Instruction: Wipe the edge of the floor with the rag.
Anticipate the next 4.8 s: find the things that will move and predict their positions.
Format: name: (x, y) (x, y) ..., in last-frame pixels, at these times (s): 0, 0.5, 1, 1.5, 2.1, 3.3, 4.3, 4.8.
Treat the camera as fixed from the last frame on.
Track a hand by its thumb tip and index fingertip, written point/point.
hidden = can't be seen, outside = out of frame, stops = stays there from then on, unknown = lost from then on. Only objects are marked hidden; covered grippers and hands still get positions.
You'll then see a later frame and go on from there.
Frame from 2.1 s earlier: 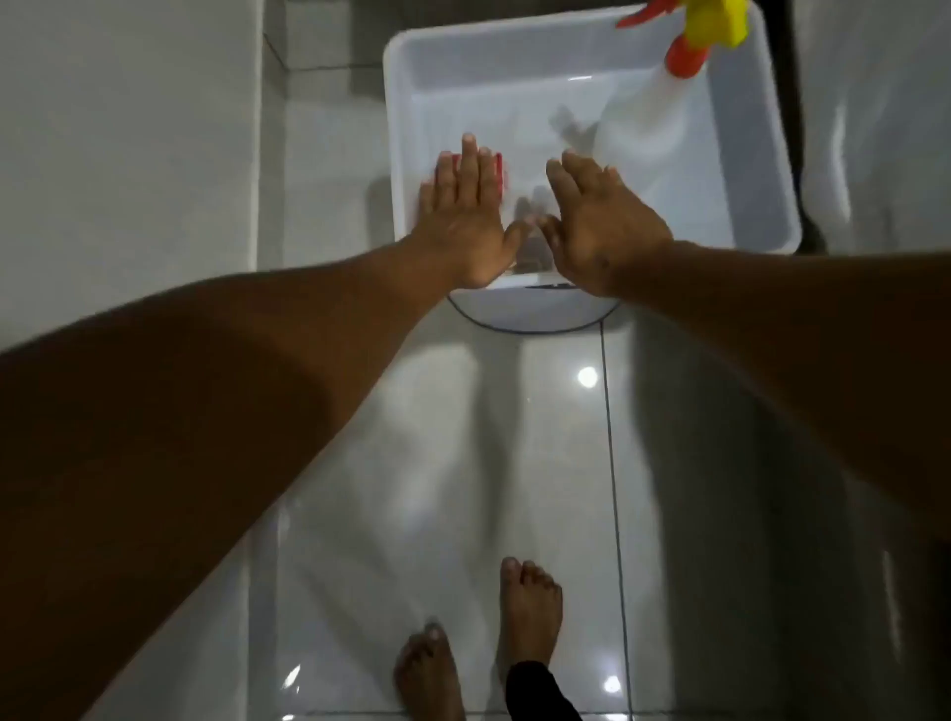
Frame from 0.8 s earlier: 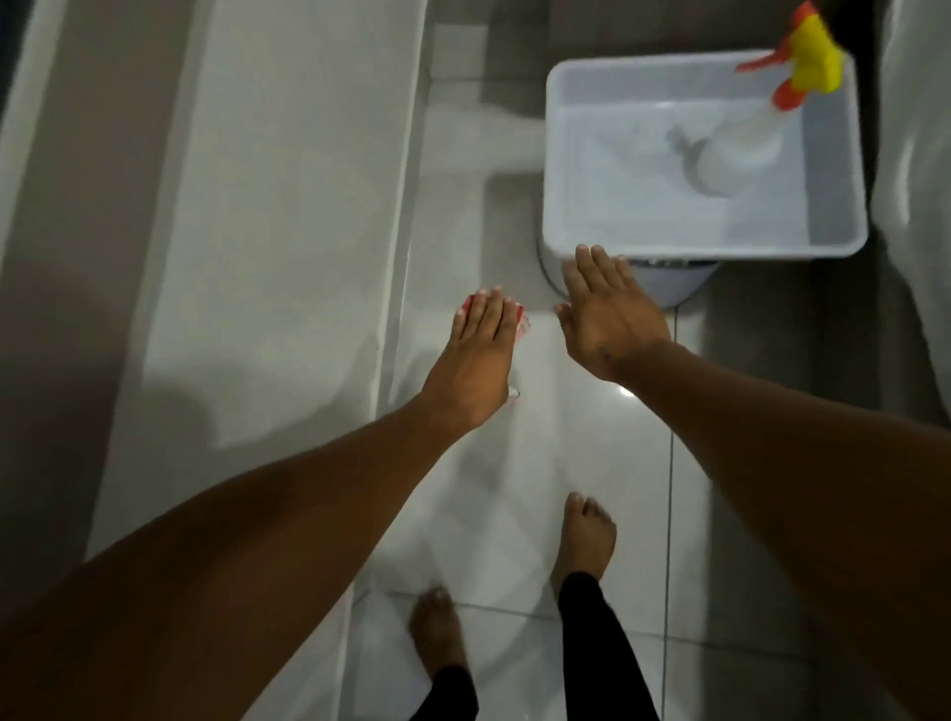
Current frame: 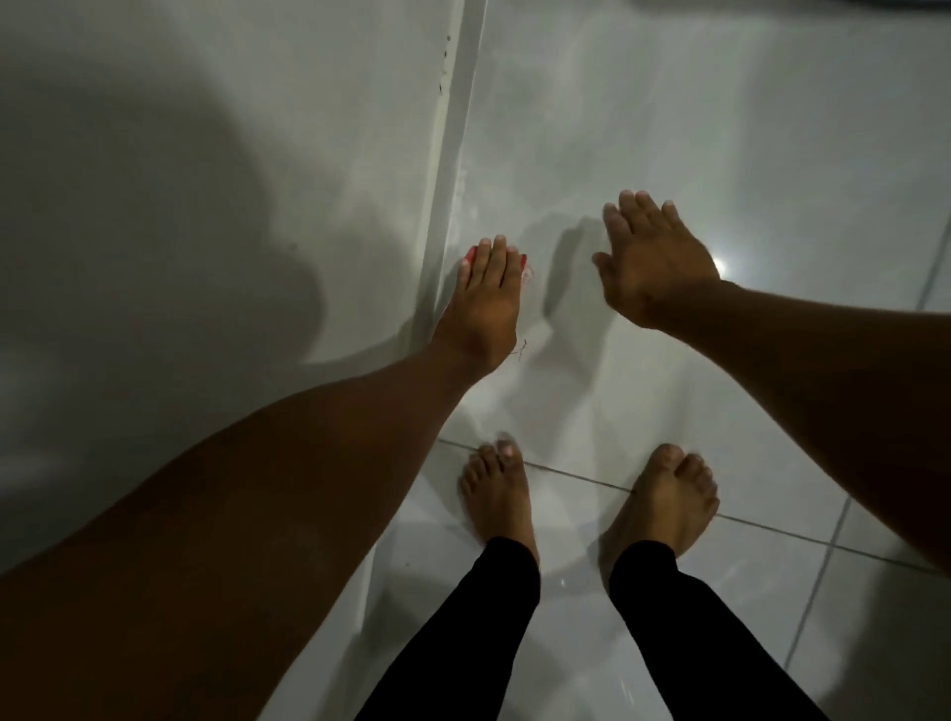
red and white rag: (496, 274) (468, 276) (469, 271) (472, 237) (478, 206) (491, 189) (499, 79) (506, 52)
left hand: (504, 318)/(507, 245) (486, 296)/(476, 261) (482, 294)/(479, 256) (480, 270)/(480, 218) (489, 240)/(491, 188) (508, 228)/(506, 175) (550, 122)/(512, 66) (535, 87)/(517, 36)
right hand: (602, 251)/(618, 203) (557, 244)/(584, 191) (557, 244)/(582, 188) (555, 242)/(580, 186) (554, 244)/(578, 186) (564, 228)/(609, 174) stops

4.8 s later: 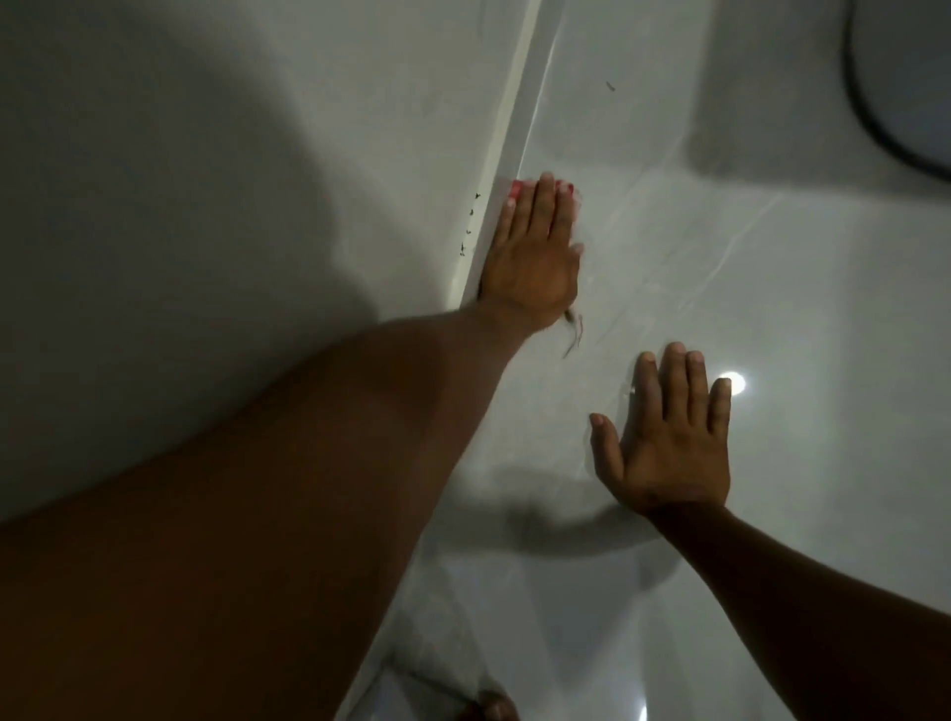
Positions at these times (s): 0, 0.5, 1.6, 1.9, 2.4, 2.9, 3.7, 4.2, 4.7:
red and white rag: (541, 208) (542, 246) (569, 134) (553, 163) (487, 409) (495, 384) (566, 133) (484, 434) (577, 95)
left hand: (573, 246)/(554, 192) (550, 307)/(567, 234) (566, 182)/(591, 111) (558, 210)/(572, 139) (488, 451)/(501, 400) (493, 433)/(510, 375) (571, 177)/(578, 116) (496, 474)/(501, 430) (595, 193)/(590, 83)

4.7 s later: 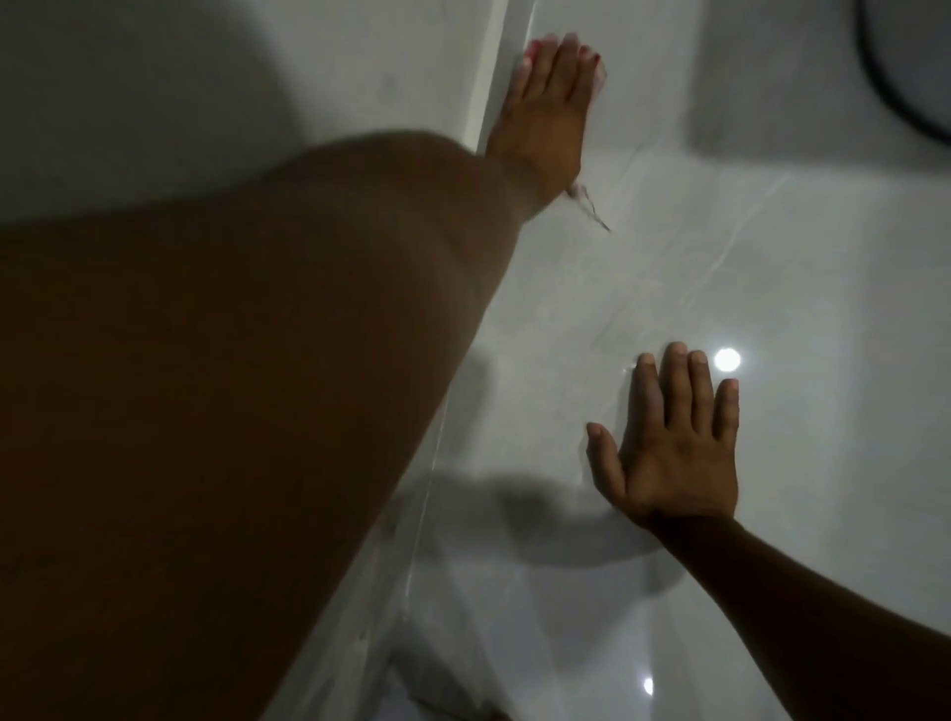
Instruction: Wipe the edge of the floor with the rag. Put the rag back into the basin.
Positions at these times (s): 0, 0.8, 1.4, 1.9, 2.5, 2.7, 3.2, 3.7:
red and white rag: (560, 71) (460, 494) (479, 425) (481, 403) (474, 431) (486, 376) (520, 230) (563, 378)
left hand: (584, 180)/(574, 57) (472, 551)/(485, 489) (469, 473)/(494, 416) (476, 451)/(495, 393) (468, 481)/(489, 429) (483, 425)/(502, 365) (535, 296)/(535, 211) (594, 458)/(598, 336)
right hand: (603, 420)/(660, 355) (602, 420)/(661, 354) (600, 422)/(660, 353) (600, 424)/(659, 354) (599, 421)/(660, 353) (600, 420)/(660, 354) (600, 423)/(656, 354) (756, 421)/(780, 316)

